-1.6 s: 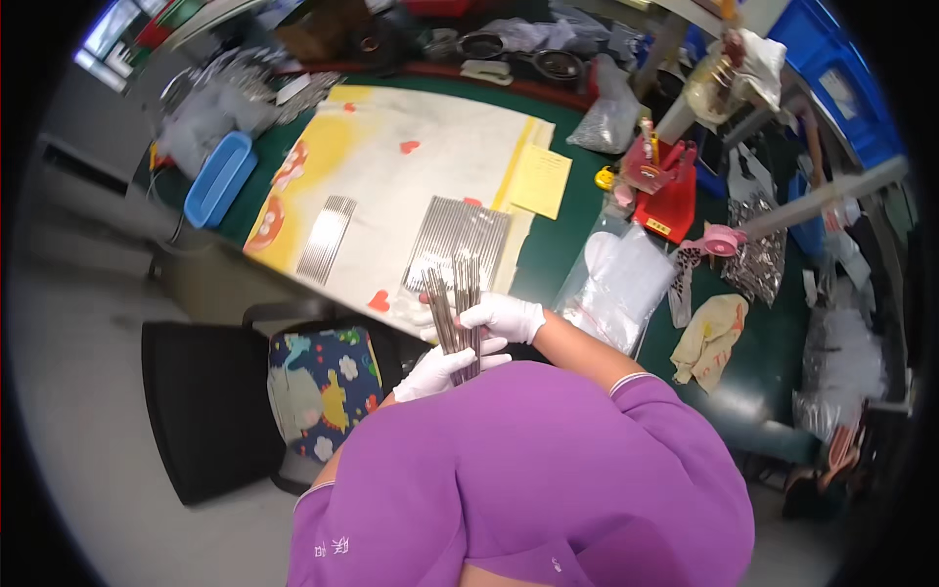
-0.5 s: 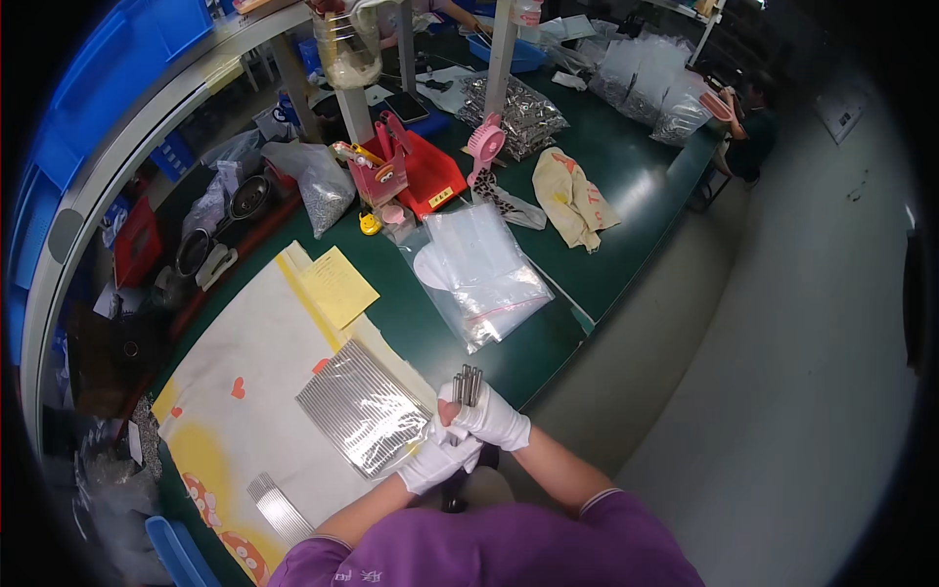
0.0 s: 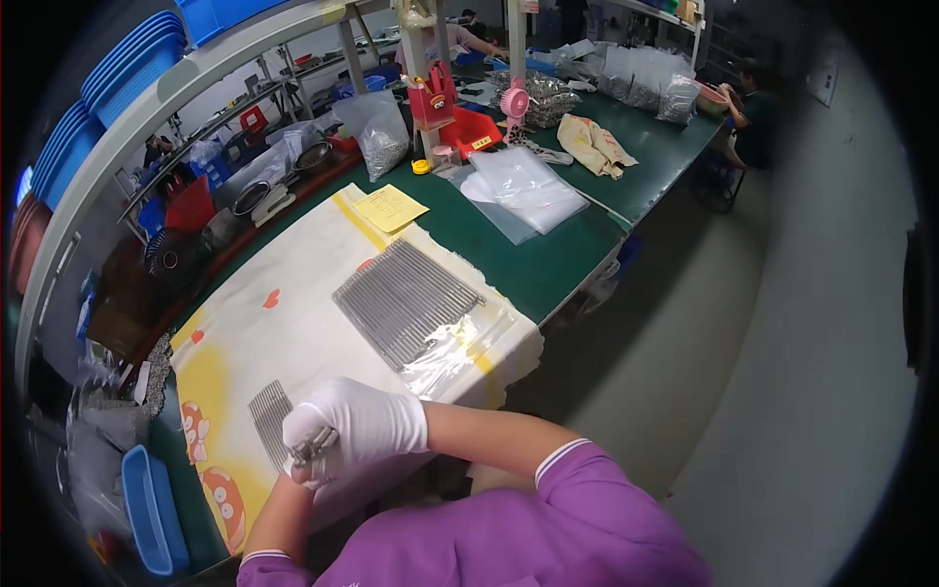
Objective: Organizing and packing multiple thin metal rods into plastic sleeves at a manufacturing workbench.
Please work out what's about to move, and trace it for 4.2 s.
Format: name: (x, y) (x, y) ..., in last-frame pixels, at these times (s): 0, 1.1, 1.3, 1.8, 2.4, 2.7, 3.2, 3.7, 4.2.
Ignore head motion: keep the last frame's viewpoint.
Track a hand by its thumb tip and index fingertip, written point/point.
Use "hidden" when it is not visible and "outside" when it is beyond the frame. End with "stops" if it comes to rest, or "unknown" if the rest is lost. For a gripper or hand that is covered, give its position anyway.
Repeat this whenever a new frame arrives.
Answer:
bundle of thin metal rods: (311, 448) (328, 399) (317, 410) (288, 424) (308, 409) (297, 419) (284, 438) stops
small set of thin metal rods: (274, 421) (287, 436) (282, 442) (263, 454) (278, 453) (274, 453) hidden hidden hidden
left hand: (344, 406)/(345, 396) (329, 451)/(307, 411) (307, 466)/(283, 427) (317, 471)/(279, 429) (392, 472)/(342, 415) (359, 485)/(322, 443) (362, 482)/(330, 437) (357, 480)/(332, 437) (362, 470)/(331, 417)
right hand: (306, 485)/(308, 455) (320, 417)/(324, 377) (325, 423)/(318, 385) (313, 443)/(306, 419) (359, 411)/(344, 400) (337, 435)/(323, 427) (295, 379)/(299, 381) (240, 321)/(250, 357) (230, 338)/(240, 378)

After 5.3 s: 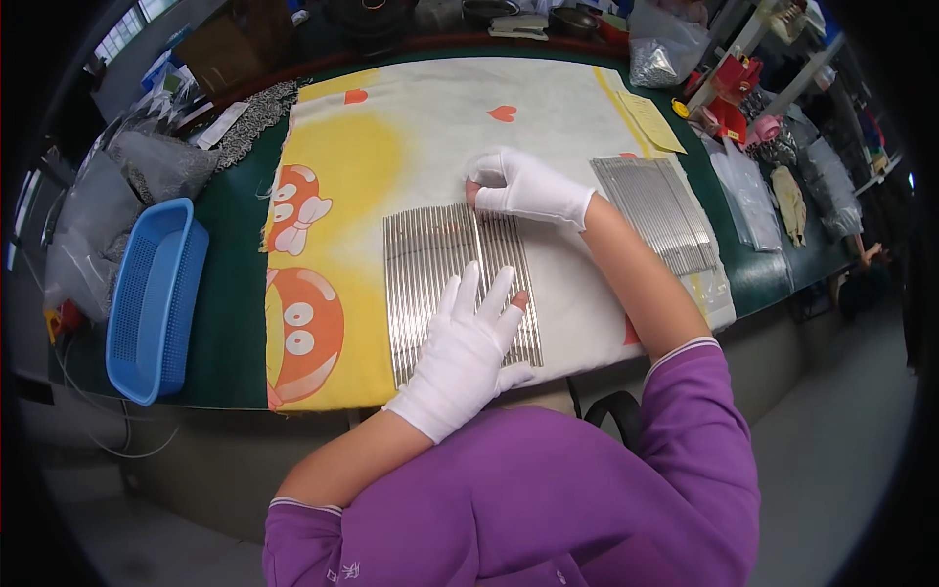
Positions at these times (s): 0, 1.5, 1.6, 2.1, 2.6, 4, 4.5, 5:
bundle of thin metal rods: (461, 291) (457, 281) (455, 288) (456, 283) (454, 281) (416, 303) (404, 298) (446, 295)
left hand: (525, 370)/(518, 294) (510, 385)/(507, 330) (531, 397)/(550, 334) (554, 377)/(557, 318) (504, 383)/(493, 297) (216, 321)/(214, 298) (240, 414)/(198, 454) (148, 259)/(172, 227)
right hand: (474, 192)/(472, 189) (529, 308)/(511, 283) (534, 181)/(484, 192) (474, 129)/(424, 174) (430, 134)/(383, 185) (385, 314)/(349, 263) (358, 307)/(321, 267) (450, 303)/(407, 261)

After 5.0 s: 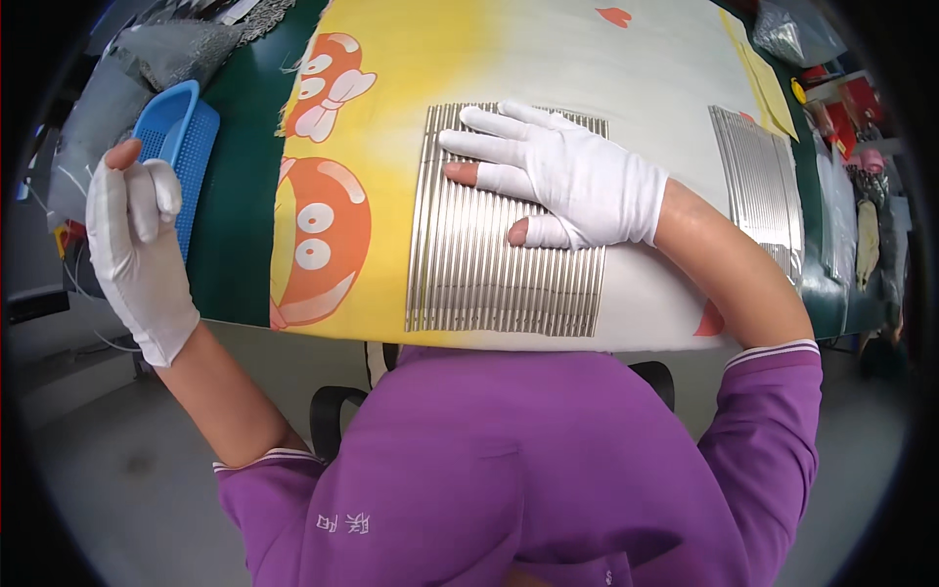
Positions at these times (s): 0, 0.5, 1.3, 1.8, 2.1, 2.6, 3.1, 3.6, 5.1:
bundle of thin metal rods: (509, 220) (550, 231) (531, 223) (481, 218) (464, 222) (473, 227) (489, 223) (508, 222) (455, 223)
left hand: (109, 179)/(139, 131) (194, 157)/(215, 148) (202, 156)/(221, 147) (218, 148)/(238, 144) (222, 148)/(242, 145) (223, 147)/(246, 143) (224, 147)/(242, 143) (220, 149)/(235, 143) (262, 150)/(274, 149)
right hand: (512, 232)/(464, 166) (597, 245)/(555, 177) (553, 248)/(505, 171) (437, 224)/(391, 161) (394, 219)/(350, 161) (424, 221)/(379, 162) (462, 239)/(419, 161) (502, 233)/(453, 163) (407, 230)/(353, 166)

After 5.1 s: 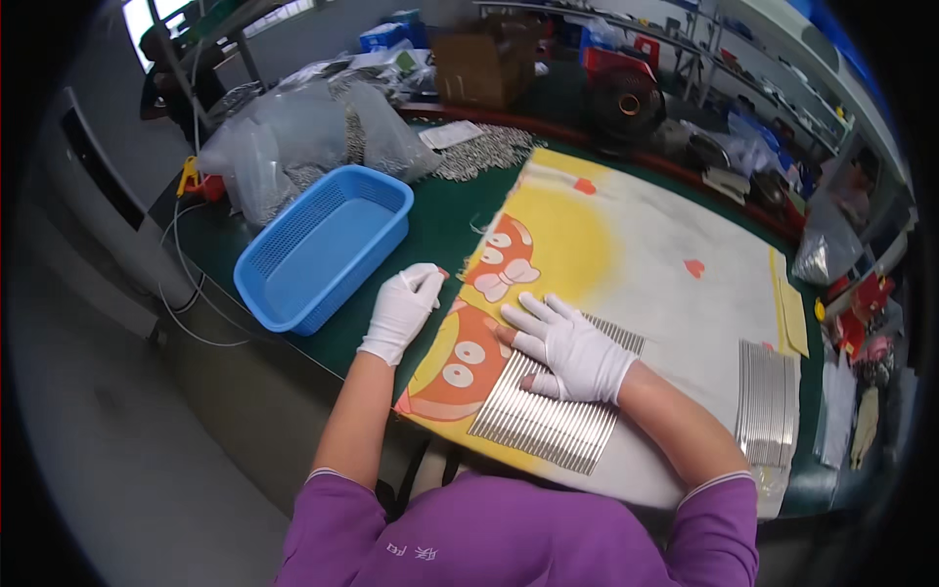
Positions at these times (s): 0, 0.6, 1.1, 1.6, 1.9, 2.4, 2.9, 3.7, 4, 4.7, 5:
bundle of thin metal rods: (558, 389) (557, 381) (586, 397) (604, 401) (619, 407) (619, 408) (601, 400) (610, 407) (637, 423) (649, 419) (645, 418)
left hand: (438, 275)/(443, 279) (442, 269)/(448, 276) (442, 271)/(443, 270) (533, 372)/(536, 308) (550, 397)/(554, 336) (622, 440)/(659, 384) (466, 332)/(451, 290) (456, 316)/(444, 288) (460, 324)/(449, 293) (585, 421)/(591, 407) (585, 423)/(593, 391)
right hand: (524, 382)/(506, 326) (526, 379)/(505, 325) (594, 414)/(575, 363) (646, 431)/(630, 381) (680, 442)/(670, 395) (643, 436)/(638, 380) (530, 408)/(511, 348) (570, 419)/(552, 367) (639, 453)/(626, 402) (693, 445)/(671, 434) (672, 450)/(675, 437)

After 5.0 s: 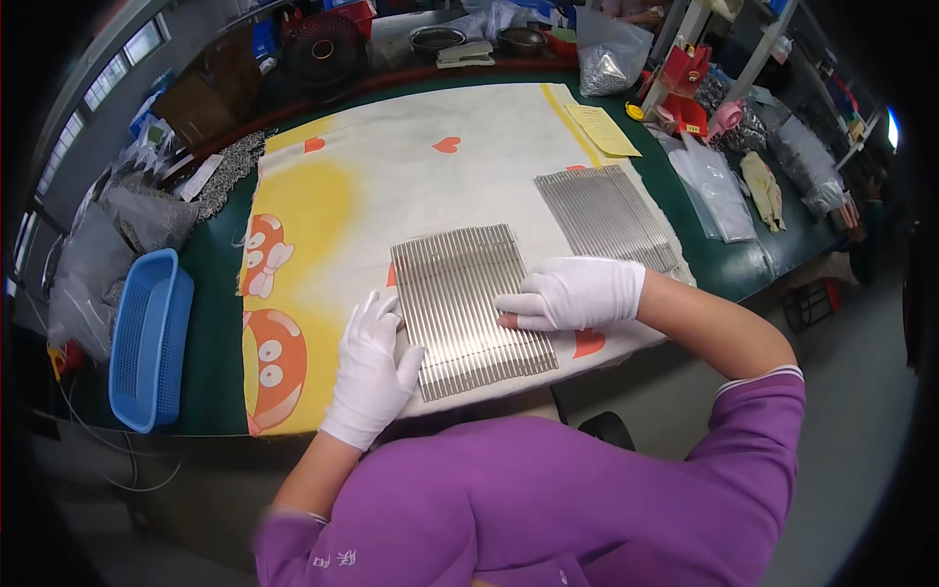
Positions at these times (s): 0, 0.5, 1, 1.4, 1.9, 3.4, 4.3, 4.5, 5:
bundle of thin metal rods: (469, 310) (465, 303) (460, 305) (441, 301) (438, 296) (473, 281) (514, 140) (546, 144) (484, 208)
left hand: (415, 349)/(398, 316) (419, 345)/(404, 312) (432, 342)/(403, 307) (439, 333)/(412, 291) (444, 338)/(412, 301) (345, 349)/(311, 332) (330, 360)/(301, 336) (320, 367)/(294, 345) (372, 311)/(333, 226)
right hand: (522, 324)/(520, 309) (526, 330)/(511, 311) (520, 326)/(495, 332) (467, 322)/(438, 326) (463, 313)/(415, 319) (476, 309)/(471, 294) (489, 147)/(487, 123) (517, 122)/(528, 100) (451, 221)/(444, 194)

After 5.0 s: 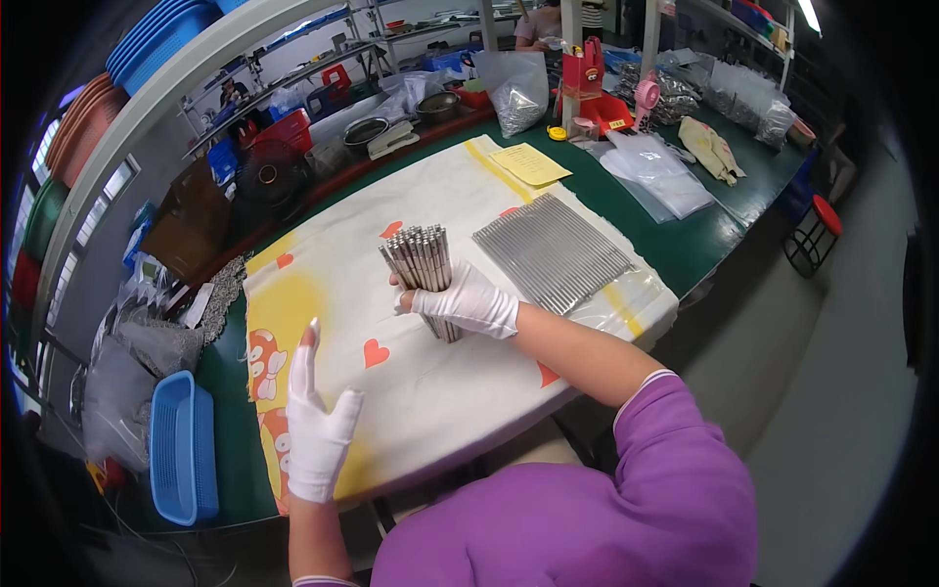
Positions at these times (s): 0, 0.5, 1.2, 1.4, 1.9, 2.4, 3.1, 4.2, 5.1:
bundle of thin metal rods: (427, 283) (413, 270) (414, 314) (380, 302) (382, 352) (395, 352) (384, 368) (393, 364) (380, 371)
left hand: (356, 390)/(309, 329) (435, 236)/(403, 191) (442, 299)/(436, 313) (387, 267)/(388, 287) (389, 326)/(367, 321) (411, 335)/(417, 326) (400, 344)/(400, 324) (426, 340)/(416, 314) (338, 374)/(317, 348)
right hand: (401, 302)/(392, 281) (416, 334)/(414, 319) (418, 374)/(389, 313) (404, 364)/(396, 338) (378, 386)/(381, 389) (398, 377)/(396, 381) (396, 379)/(413, 397) (400, 359)/(381, 331) (411, 391)/(379, 361)

